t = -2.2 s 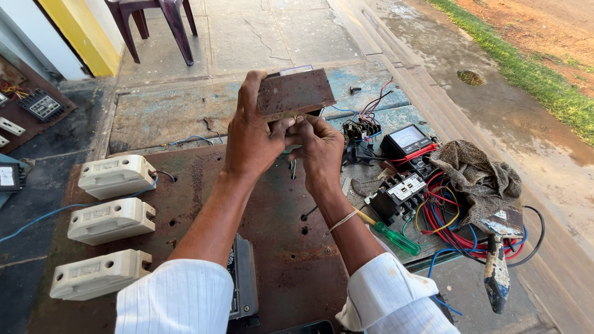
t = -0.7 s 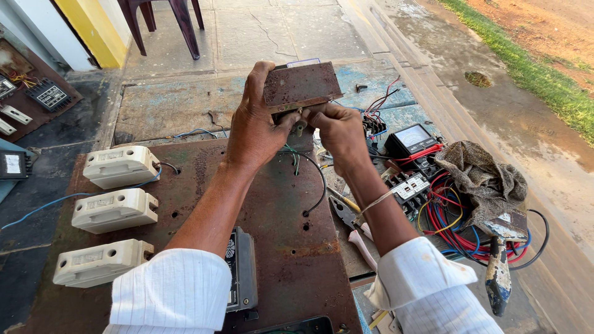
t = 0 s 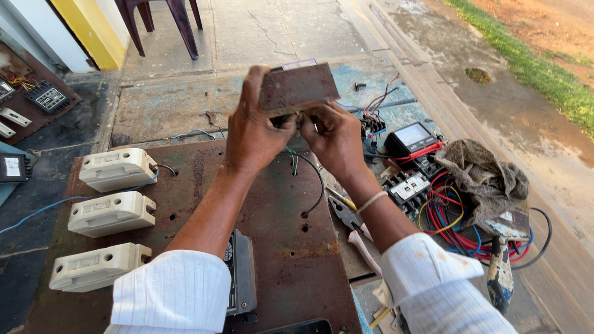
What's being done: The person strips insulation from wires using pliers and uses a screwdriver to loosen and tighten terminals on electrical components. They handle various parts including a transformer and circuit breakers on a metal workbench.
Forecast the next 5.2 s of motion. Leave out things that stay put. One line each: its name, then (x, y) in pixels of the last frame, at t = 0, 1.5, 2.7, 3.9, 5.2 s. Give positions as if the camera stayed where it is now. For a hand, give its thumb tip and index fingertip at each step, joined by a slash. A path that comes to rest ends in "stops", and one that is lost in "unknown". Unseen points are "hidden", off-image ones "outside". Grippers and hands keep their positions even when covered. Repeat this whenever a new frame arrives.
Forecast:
rusty metal meter housing: (298, 87) (320, 87) (288, 117) (249, 111) (277, 110)
left hand: (295, 115)/(265, 64) (295, 121)/(277, 68) (290, 125)/(286, 107) (183, 195)/(194, 189) (261, 167)/(270, 98)
right hand: (305, 120)/(306, 114) (212, 222)/(203, 220) (237, 231)/(235, 219) (214, 232)/(199, 230) (290, 171)/(285, 169)

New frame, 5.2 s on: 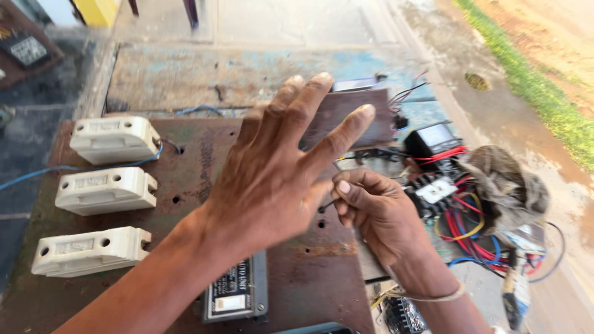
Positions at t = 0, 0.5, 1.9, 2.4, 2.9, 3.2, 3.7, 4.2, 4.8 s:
rusty metal meter housing: (345, 117) (366, 93) (360, 93) (361, 91) (360, 88) (362, 90) stops
left hand: (318, 179)/(361, 111) (345, 129)/(376, 86) (349, 118)/(329, 66) stops
right hand: (344, 185)/(337, 182) (365, 138)/(367, 134) (366, 126)/(374, 119) (365, 127)/(372, 114) (374, 163)/(371, 143) (381, 156)/(362, 145) (377, 165)/(355, 150) (372, 157)/(365, 149) (366, 131)/(366, 127)

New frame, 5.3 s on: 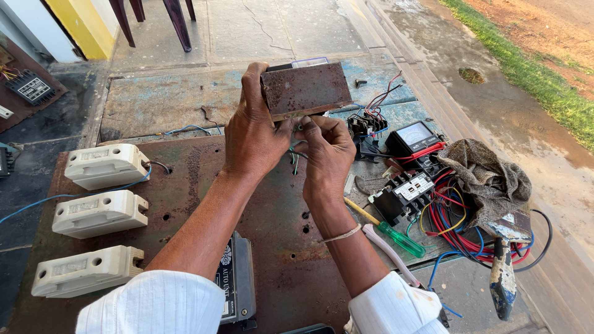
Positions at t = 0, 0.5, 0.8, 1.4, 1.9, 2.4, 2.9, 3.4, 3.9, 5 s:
left hand: (296, 117)/(259, 64) (296, 116)/(259, 64) (296, 115)/(261, 65) (283, 118)/(258, 63) (285, 120)/(263, 66) (286, 116)/(265, 83) (288, 117)/(269, 86) (288, 114)/(267, 86) (286, 120)/(269, 89) (283, 119)/(266, 86)

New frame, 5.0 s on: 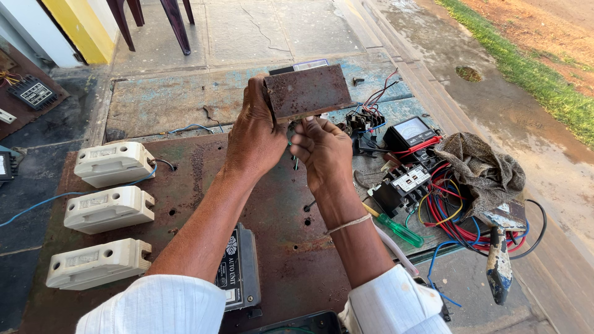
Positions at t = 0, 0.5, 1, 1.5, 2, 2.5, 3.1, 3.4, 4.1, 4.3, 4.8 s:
pink-handled pliers: (386, 239) (386, 239) (386, 239) (386, 239) (386, 239) (386, 239) (367, 237) (378, 232) (335, 188) (336, 188) (339, 218)
left hand: (283, 115)/(266, 84) (286, 113)/(268, 85) (283, 113)/(266, 84) (285, 111)/(267, 78) (281, 112)/(271, 82) (282, 115)/(268, 78) (305, 124)/(271, 86) (303, 117)/(261, 81) (299, 120)/(270, 84) stops
right hand: (311, 117)/(304, 122) (310, 115)/(300, 119) (312, 115)/(301, 119) (309, 117)/(298, 126) (306, 118)/(298, 123) (322, 136)/(313, 154) (374, 260)/(384, 233) (355, 252)/(354, 235) (329, 197)/(348, 175) (332, 195)/(355, 169) (349, 195)/(308, 181)

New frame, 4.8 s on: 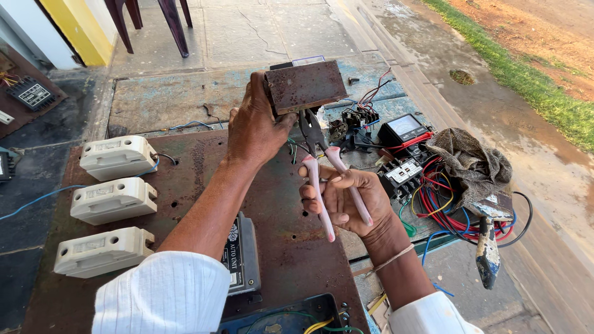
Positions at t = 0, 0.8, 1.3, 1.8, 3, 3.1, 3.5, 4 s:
left hand: (295, 114)/(269, 78) (296, 115)/(270, 80) (294, 111)/(269, 78) (293, 111)/(269, 78) (283, 113)/(267, 77) (285, 111)/(267, 75) (282, 114)/(266, 77) (286, 109)/(262, 74)
right hand: (342, 182)/(303, 170) (318, 185)/(334, 179) (325, 190)/(296, 170) (314, 186)/(326, 179) (316, 188)/(329, 184) (312, 189)/(295, 171) (313, 190)/(319, 183) (323, 182)/(296, 171)

